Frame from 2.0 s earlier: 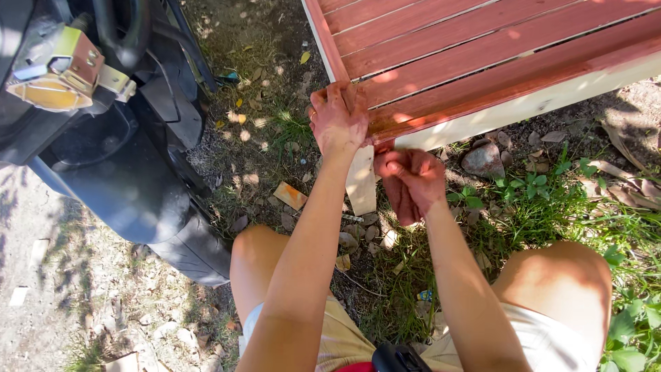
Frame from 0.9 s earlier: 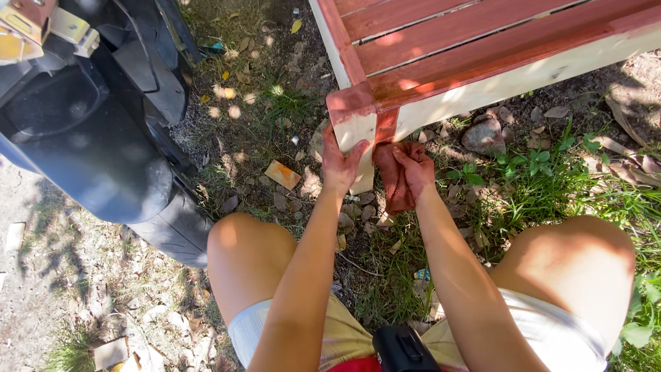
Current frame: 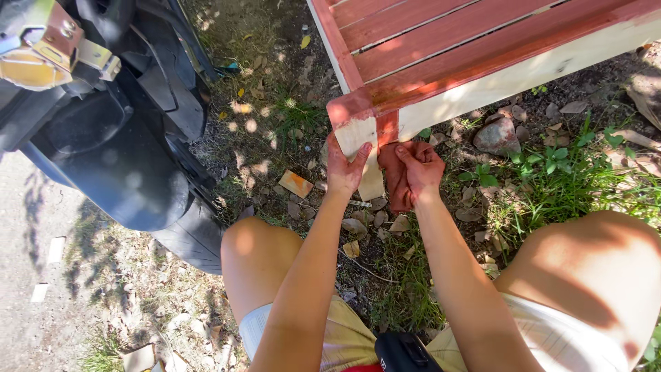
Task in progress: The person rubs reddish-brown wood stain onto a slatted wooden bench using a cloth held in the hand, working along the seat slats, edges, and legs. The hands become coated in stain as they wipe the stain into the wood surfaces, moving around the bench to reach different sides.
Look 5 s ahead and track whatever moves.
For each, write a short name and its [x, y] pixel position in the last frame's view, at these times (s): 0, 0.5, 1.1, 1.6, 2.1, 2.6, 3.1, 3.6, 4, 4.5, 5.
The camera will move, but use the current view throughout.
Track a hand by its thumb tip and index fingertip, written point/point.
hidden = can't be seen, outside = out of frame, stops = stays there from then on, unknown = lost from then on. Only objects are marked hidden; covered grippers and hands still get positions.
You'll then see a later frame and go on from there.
reddish-brown stained cloth: [396, 176] [386, 176] [394, 172] [396, 175] [398, 186] [403, 177] [397, 175] [394, 176] [397, 176] [395, 159] [393, 156]
left hand: [372, 143]/[343, 125] [369, 144]/[340, 127] [366, 143]/[339, 127] [368, 144]/[334, 127] [368, 140]/[336, 125] [368, 148]/[339, 130] [363, 147]/[330, 131] [365, 145]/[334, 128] [367, 143]/[339, 128] stops
right hand: [400, 148]/[407, 149] [403, 141]/[411, 145] [406, 146]/[415, 152] [398, 150]/[406, 150] [389, 160]/[400, 157] [399, 147]/[402, 142] [393, 156]/[404, 150] [378, 161]/[388, 148] [384, 157]/[394, 149] [387, 144]/[397, 141] [389, 138]/[398, 134]

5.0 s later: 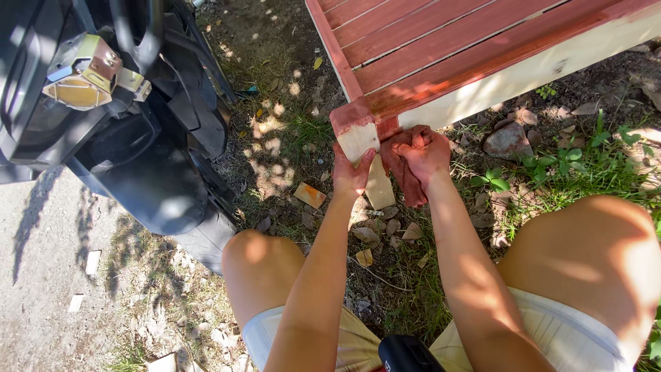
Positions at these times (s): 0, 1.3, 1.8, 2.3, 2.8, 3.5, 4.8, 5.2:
reddish-brown stained cloth: [401, 163] [391, 156] [405, 159] [403, 148] [405, 149] [409, 151] [420, 172] [472, 152]
left hand: [376, 148]/[349, 136] [354, 104]/[347, 111] [353, 106]/[346, 111] [352, 106]/[345, 111] [352, 108]/[351, 110] [367, 117]/[367, 113] [365, 127]/[362, 124] [367, 127]/[363, 124]
right hand: [396, 146]/[404, 143] [401, 160]/[395, 141] [402, 139]/[405, 134] [404, 115]/[413, 110] [408, 104]/[414, 86] [421, 148]/[433, 141] [422, 182]/[439, 170] [470, 154]/[494, 143]

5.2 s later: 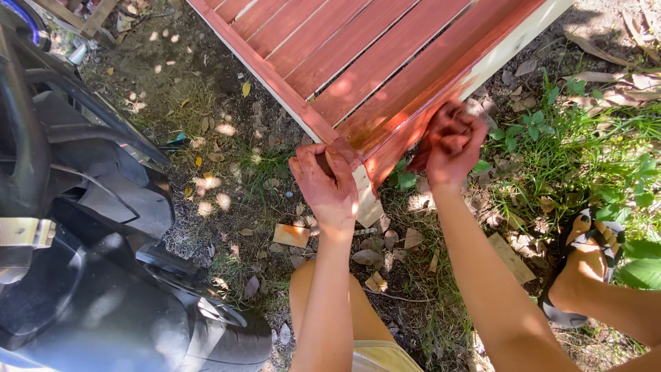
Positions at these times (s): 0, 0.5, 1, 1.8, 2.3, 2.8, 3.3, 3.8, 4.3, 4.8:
reddish-brown stained cloth: [436, 139] [413, 143] [457, 62] [412, 72] [415, 71] [418, 70] [436, 69] [438, 107] [486, 77] [444, 117]
left hand: [333, 153]/[327, 150] [337, 152]/[330, 147] [383, 115]/[370, 88] [367, 132]/[371, 123] [376, 131]/[370, 126] [375, 129]/[373, 121] [371, 115]/[359, 96] [373, 99]/[364, 86] [358, 107]/[359, 98] [385, 135]/[374, 115]
right hand: [434, 142]/[455, 126] [423, 137]/[431, 121] [474, 70]/[445, 38] [428, 91]/[391, 59] [439, 100]/[394, 57] [439, 99]/[405, 56] [435, 82]/[416, 47] [447, 120]/[422, 82] [531, 41]/[526, 39] [454, 103]/[483, 79]

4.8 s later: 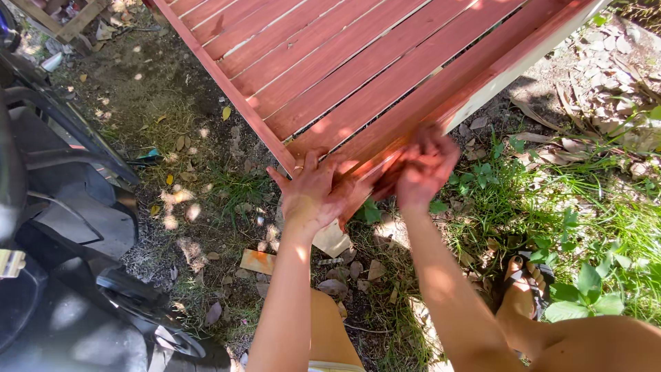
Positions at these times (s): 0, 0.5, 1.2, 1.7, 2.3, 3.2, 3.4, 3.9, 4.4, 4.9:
reddish-brown stained cloth: [403, 168] [382, 188] [450, 137] [477, 106] [584, 11] [440, 119] [429, 126] [425, 135] [474, 109] [404, 152]
left hand: [350, 182]/[342, 162] [350, 187]/[347, 163] [349, 178]/[343, 162] [348, 168]/[340, 155] [406, 108]/[379, 90] [396, 96]/[388, 101] [398, 104]/[392, 108] [409, 114]/[396, 113] [406, 116]/[400, 114] [385, 92]/[385, 88]
right hand: [412, 158]/[434, 142] [393, 176]/[414, 167] [463, 123]/[488, 107] [511, 73]/[505, 75] outside [437, 117]/[436, 109] [421, 145]/[428, 140] [415, 161]/[408, 147] [472, 117]/[466, 110] [391, 172]/[389, 166]

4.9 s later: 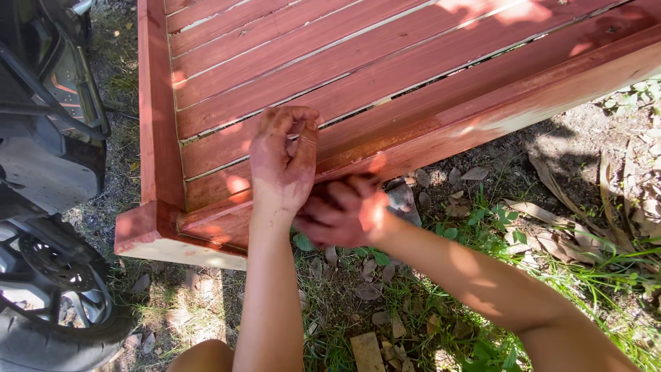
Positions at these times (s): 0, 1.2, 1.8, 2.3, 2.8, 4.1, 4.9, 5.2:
reddish-brown stained cloth: [325, 202] [495, 147] [443, 181] [616, 117] [536, 153] [382, 190] outside [636, 43]
left hand: [309, 123]/[313, 117] [485, 116]/[487, 96] [490, 111]/[482, 98] [615, 67]/[615, 41] [584, 56]/[572, 57] [386, 111]/[384, 100] [390, 120]/[367, 84] [397, 125]/[377, 98]
right hand: [303, 220]/[295, 214] [493, 124]/[516, 117] [459, 163]/[491, 154] outside [544, 148]/[571, 131] [381, 193]/[387, 172] outside [626, 39]/outside

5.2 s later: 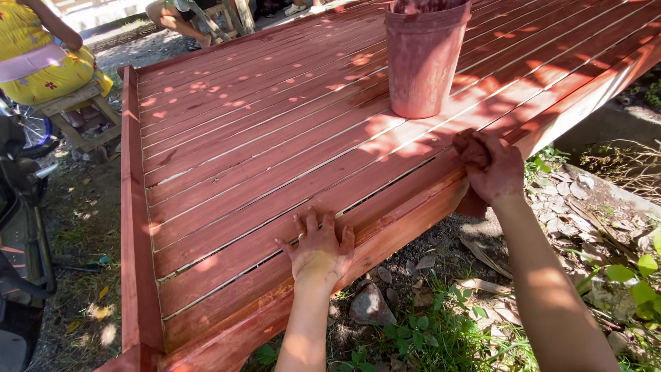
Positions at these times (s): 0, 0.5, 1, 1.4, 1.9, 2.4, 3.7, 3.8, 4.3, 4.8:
reddish-brown stained cloth: [473, 160] [423, 198] [298, 292] [398, 231] [460, 188] [251, 307] [400, 231] [376, 254] [348, 270] [453, 199]
left hand: [347, 231]/[328, 214] [340, 228]/[318, 205] [284, 242]/[272, 221] [271, 263]/[258, 243] [277, 266]/[261, 243] [230, 279]/[217, 258] [248, 293]/[251, 279] [257, 289]/[262, 275] [284, 275]/[287, 263] [271, 281]/[275, 268]
right hand: [467, 159]/[475, 136] [422, 200]/[419, 171] [303, 315]/[285, 275] [397, 220]/[374, 196] [460, 168]/[453, 155] [249, 329]/[233, 300] [381, 234]/[411, 211] [354, 256]/[372, 238] [339, 282]/[340, 269] [458, 180]/[496, 165]

